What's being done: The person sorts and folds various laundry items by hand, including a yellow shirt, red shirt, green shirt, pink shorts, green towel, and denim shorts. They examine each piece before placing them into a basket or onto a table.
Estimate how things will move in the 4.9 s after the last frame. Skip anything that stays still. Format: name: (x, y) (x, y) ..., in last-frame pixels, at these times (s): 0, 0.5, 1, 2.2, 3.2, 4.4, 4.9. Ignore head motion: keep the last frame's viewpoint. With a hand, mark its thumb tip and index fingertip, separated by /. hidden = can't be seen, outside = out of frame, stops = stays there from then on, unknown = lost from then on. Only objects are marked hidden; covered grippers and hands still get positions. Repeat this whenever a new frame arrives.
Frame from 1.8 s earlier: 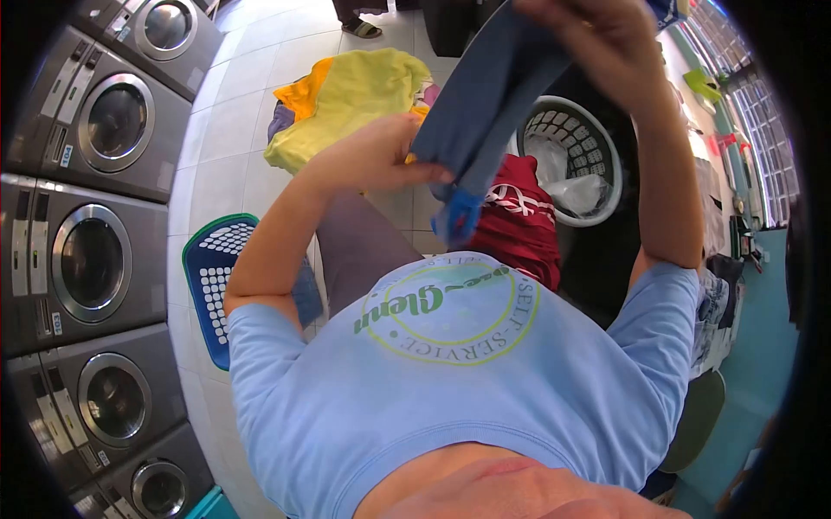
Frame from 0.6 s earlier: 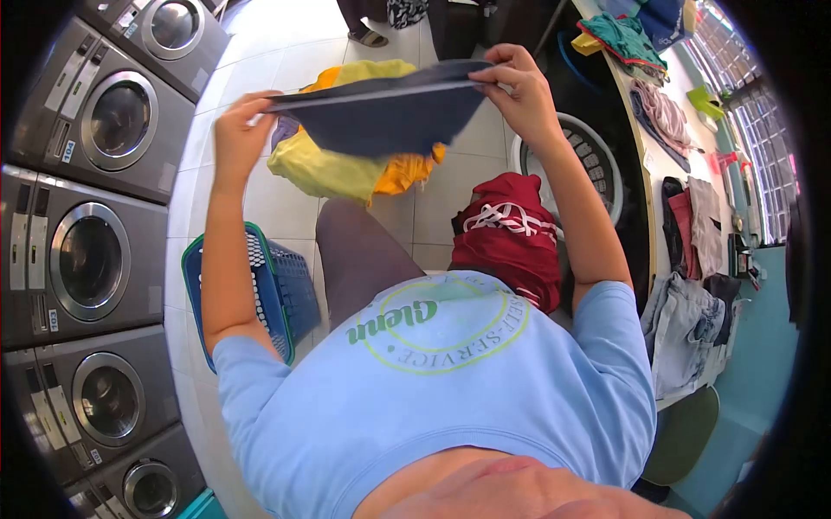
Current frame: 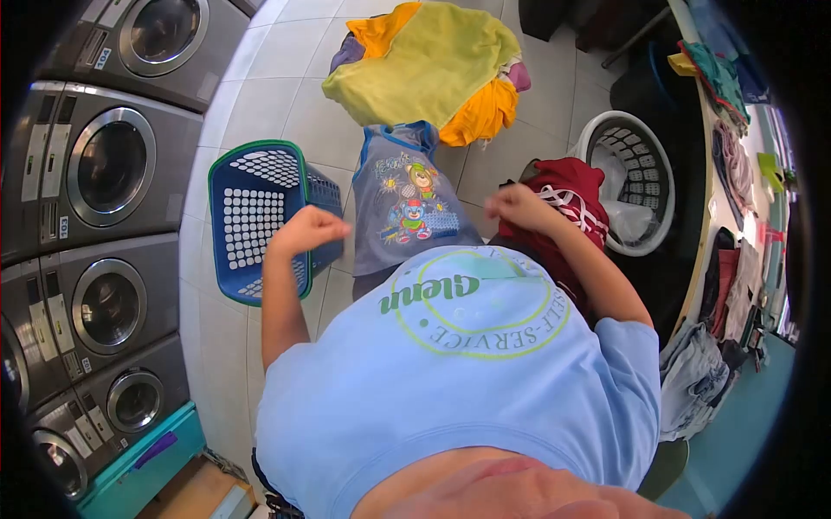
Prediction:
gray-blue cartoon print tank top: (405, 205) (407, 203) (402, 126) (633, 102) (721, 71) stops
yellow-green striped towel: (422, 67) (422, 67) (422, 67) (422, 67) (422, 67) (414, 77) (435, 90)
left hand: (345, 227)/(339, 232) (356, 178)/(358, 184) (323, 184)/(324, 193) (421, 174)/(405, 145) (428, 156)/(415, 132) (417, 128)/(411, 116) (332, 128)/(337, 111)
right hand: (488, 213)/(490, 217) (442, 172)/(433, 190) (480, 104)/(473, 109) (668, 88)/(657, 79) (642, 55)/(646, 44) (416, 122)/(431, 127) (465, 124)/(466, 112)

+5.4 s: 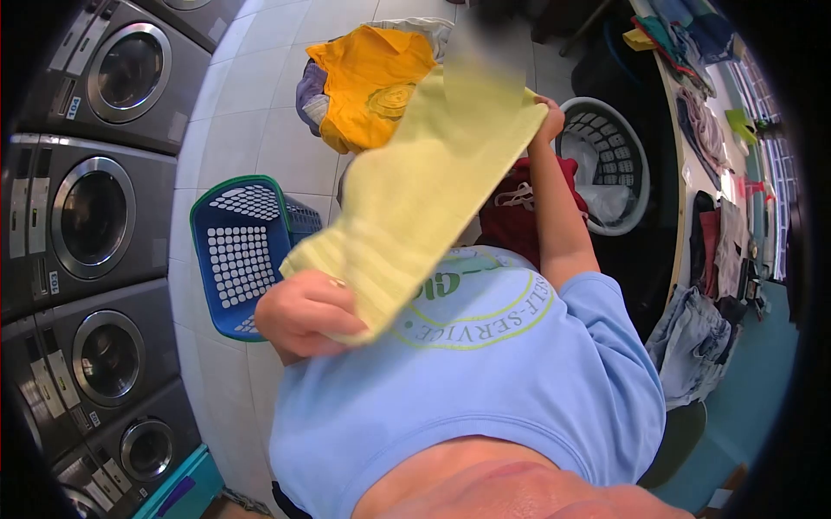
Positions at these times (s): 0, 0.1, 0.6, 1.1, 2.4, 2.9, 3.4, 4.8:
yellow-green striped towel: (422, 195) (435, 199) (426, 222) (373, 141) (381, 202) (460, 180) (505, 177) (690, 348)
left hand: (343, 334)/(345, 322) (356, 332)/(368, 321) (404, 238)/(403, 226) (209, 179)/(205, 179) (330, 201)/(331, 209) (482, 185)/(479, 163) (490, 166)/(479, 143) (434, 165)/(432, 162)
right hand: (535, 103)/(529, 98) (532, 91)/(524, 88) (451, 225)/(469, 212) (512, 118)/(512, 110) (460, 176)/(455, 160) (485, 157)/(461, 160) (576, 163)/(531, 148) (681, 371)/(680, 359)

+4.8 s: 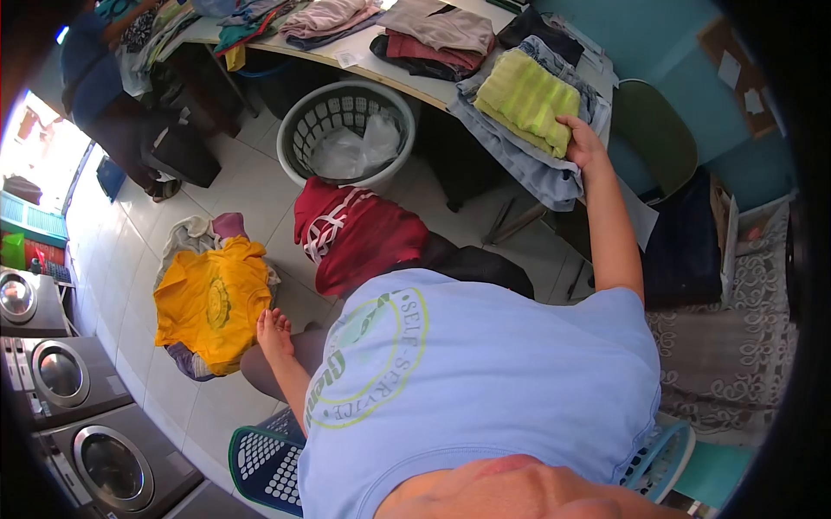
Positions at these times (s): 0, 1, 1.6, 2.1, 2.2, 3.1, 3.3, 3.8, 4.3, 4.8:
yellow-green striped towel: (526, 101) (529, 84) (291, 260) (283, 291) (285, 287) (276, 299) (279, 296) (285, 296) (277, 286) (317, 210)
stack of folded beige, pink and black clothes: (434, 35) (434, 35) (434, 35) (429, 37) (424, 36) (439, 6) (530, 14) (544, 100) (533, 106) (532, 108)
left hand: (266, 311)/(265, 310) (269, 308)/(270, 306) (283, 279)/(289, 261) (269, 302)/(279, 287) (269, 299)/(278, 285) (265, 308)/(274, 293) (266, 305)/(275, 291) (268, 306)/(276, 292) (259, 300)/(257, 289) (306, 244)/(308, 224)
right hand: (557, 114)/(546, 112) (557, 76)/(543, 70) (436, 25)/(450, 24) (460, 25)/(459, 37) (454, 22)/(453, 30) outside (585, 0)/outside (581, 87)/(608, 71) (504, 95)/(515, 61) (367, 192)/(333, 199)

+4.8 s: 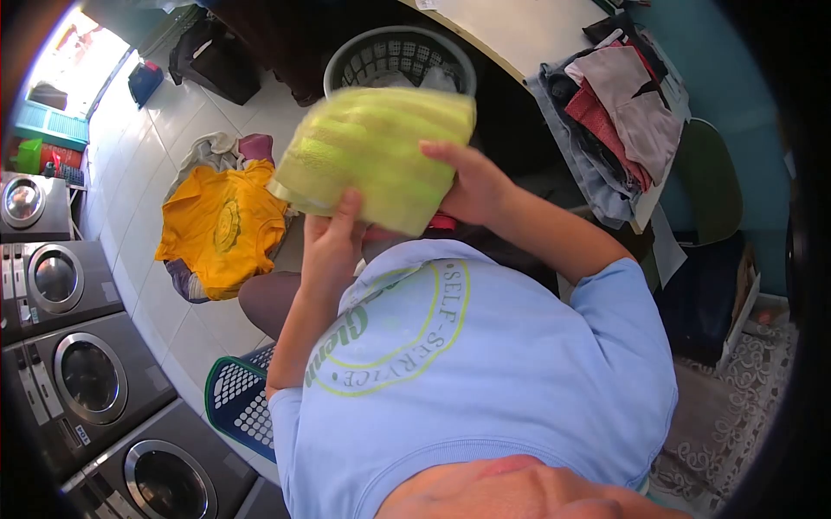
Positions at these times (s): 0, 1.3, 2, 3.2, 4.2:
yellow-green striped towel: (377, 156) (597, 87) stops
golden yellow T-shirt with round logo: (223, 227) (214, 230) (212, 234) (285, 195) (268, 323)
light faded denim shorts: (204, 157) (204, 157) (204, 157) (204, 157) (227, 207)
left hand: (345, 189)/(350, 166) (254, 245)/(245, 243) (248, 246)/(243, 248) (319, 278)/(306, 258) (203, 270)/(211, 275)
right hand: (431, 148)/(386, 144) (603, 67)/(642, 50) (318, 243)/(289, 237) (259, 150)/(251, 162) (323, 270)/(298, 251)

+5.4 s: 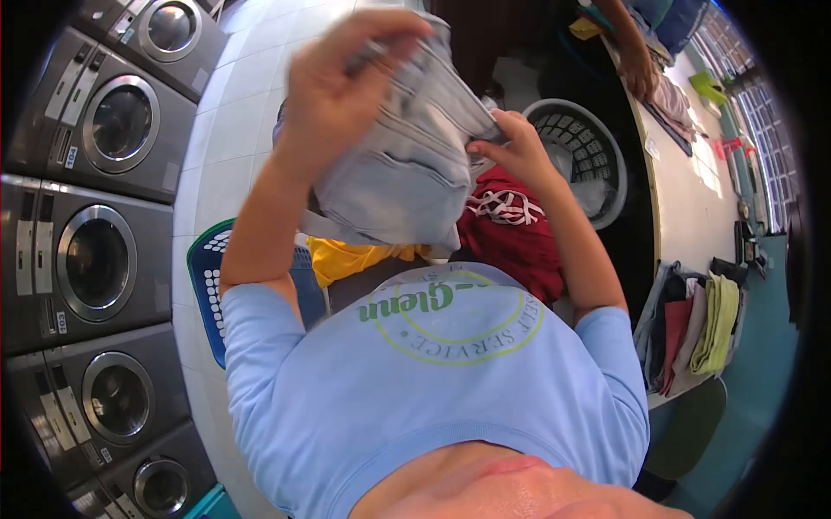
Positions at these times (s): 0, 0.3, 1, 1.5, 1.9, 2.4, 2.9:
light faded denim shorts: (400, 156) (398, 134) (408, 143) (404, 108) (399, 155) (637, 78) (693, 195)
left hand: (405, 54)/(414, 32) (308, 69)/(308, 47) (273, 80)/(271, 74) (334, 50)/(324, 47) (383, 127)/(402, 101) (366, 86)/(376, 62) (342, 153)/(336, 152)
right hand: (473, 149)/(479, 123) (537, 86)/(545, 68) (526, 88)/(540, 86) (468, 42)/(472, 42) (447, 139)/(426, 72) (707, 91)/(704, 57) (656, 181)/(677, 175)

